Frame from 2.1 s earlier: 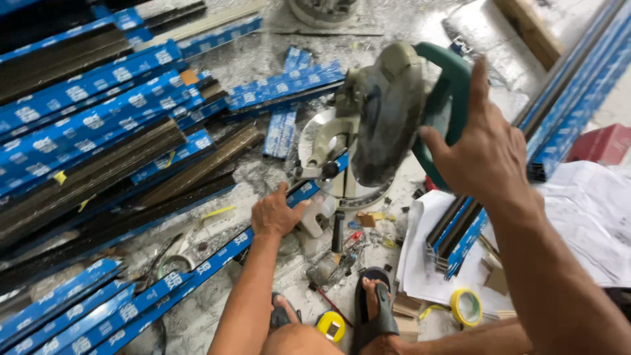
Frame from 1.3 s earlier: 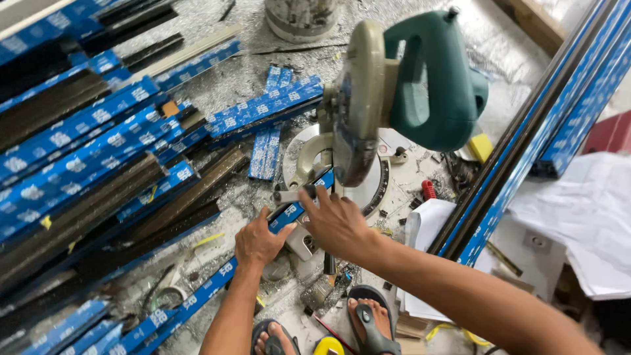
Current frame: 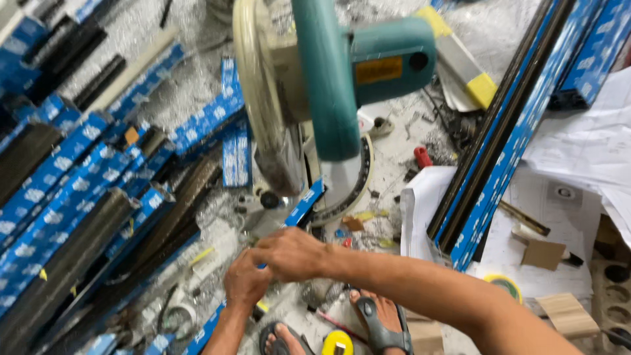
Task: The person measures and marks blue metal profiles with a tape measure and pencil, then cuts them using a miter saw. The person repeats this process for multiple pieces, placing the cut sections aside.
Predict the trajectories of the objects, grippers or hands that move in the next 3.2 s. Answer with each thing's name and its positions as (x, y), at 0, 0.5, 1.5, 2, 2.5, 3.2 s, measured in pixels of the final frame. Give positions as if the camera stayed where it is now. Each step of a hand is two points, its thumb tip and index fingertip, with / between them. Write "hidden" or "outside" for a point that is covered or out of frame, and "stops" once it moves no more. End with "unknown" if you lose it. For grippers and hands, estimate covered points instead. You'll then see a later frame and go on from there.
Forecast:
long blue and black metal profile: (246, 276) (252, 277) (289, 218) (311, 198) (303, 217) (272, 261)
left hand: (267, 264)/(264, 256) (264, 284)/(246, 274) unknown
right hand: (269, 263)/(250, 261) (271, 267)/(267, 242) (364, 101)/(363, 121) (350, 141)/(349, 126) (341, 182)/(328, 162) (339, 291)/(327, 282)

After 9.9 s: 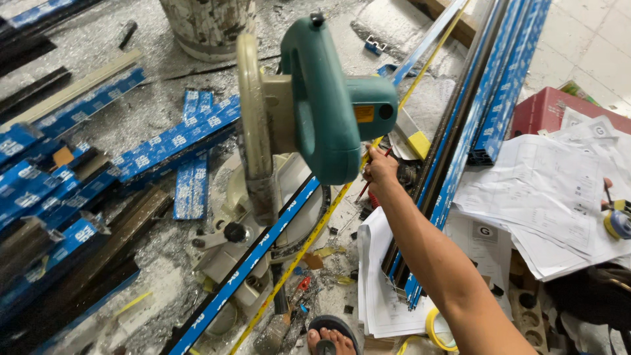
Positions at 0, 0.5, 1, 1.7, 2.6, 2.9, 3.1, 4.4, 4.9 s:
long blue and black metal profile: (281, 222) (246, 276) (228, 298) (214, 309) (203, 320) (197, 325) (197, 325) (180, 337) (175, 341)
red pencil: (367, 184) (357, 191) (351, 239) (234, 315) (227, 313) stops
right hand: (373, 148)/(369, 146) (350, 157)/(354, 156) (340, 185)/(334, 190) (228, 328)/(224, 323) (216, 319)/(213, 319) stops

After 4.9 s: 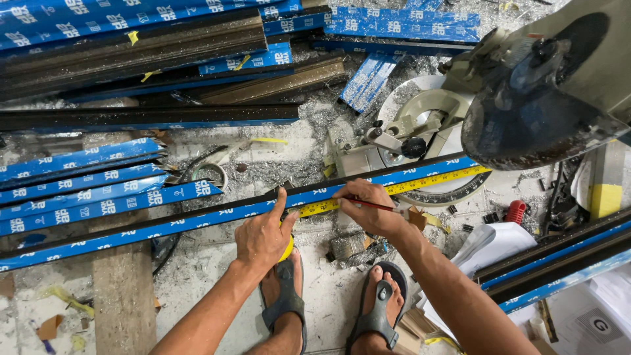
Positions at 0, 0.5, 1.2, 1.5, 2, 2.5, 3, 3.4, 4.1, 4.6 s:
long blue and black metal profile: (315, 192) (320, 191) (371, 186) (371, 186) (371, 186) (371, 186) (388, 179) (395, 175) (406, 171) (441, 140)
yellow tape measure: (284, 248) (284, 248) (280, 286) (310, 285) (325, 291) (326, 288) stops
red pencil: (369, 204) (390, 211) (568, 246) (555, 254) (416, 275) (339, 308) (347, 296) stops
left hand: (297, 215)/(284, 190) (296, 216)/(284, 191) (313, 260)/(314, 268) (342, 256)/(338, 262) (353, 262)/(349, 257) (335, 265)/(328, 257) (307, 184)/(284, 195) (308, 175)/(286, 202) (327, 211)/(300, 191) (362, 176)/(340, 144)
right hand: (340, 201)/(336, 200) (355, 194)/(348, 189) (539, 198)/(537, 194) (528, 205)/(521, 203) (377, 258)/(364, 261) (354, 295)/(339, 269) (446, 167)/(441, 176) (450, 161)/(442, 169) (486, 148)/(489, 145) (478, 131)/(487, 127)

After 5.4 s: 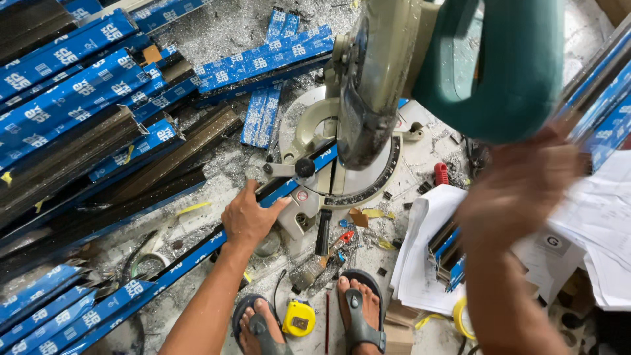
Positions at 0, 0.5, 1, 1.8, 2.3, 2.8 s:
miter saw head with green handle: (429, 64) (406, 124) (388, 141) stops
right hand: (560, 157)/(536, 165) (409, 216)/(485, 148) (380, 247)/(434, 207) (377, 249)/(430, 210) (375, 249)/(431, 210) (379, 246)/(437, 208)

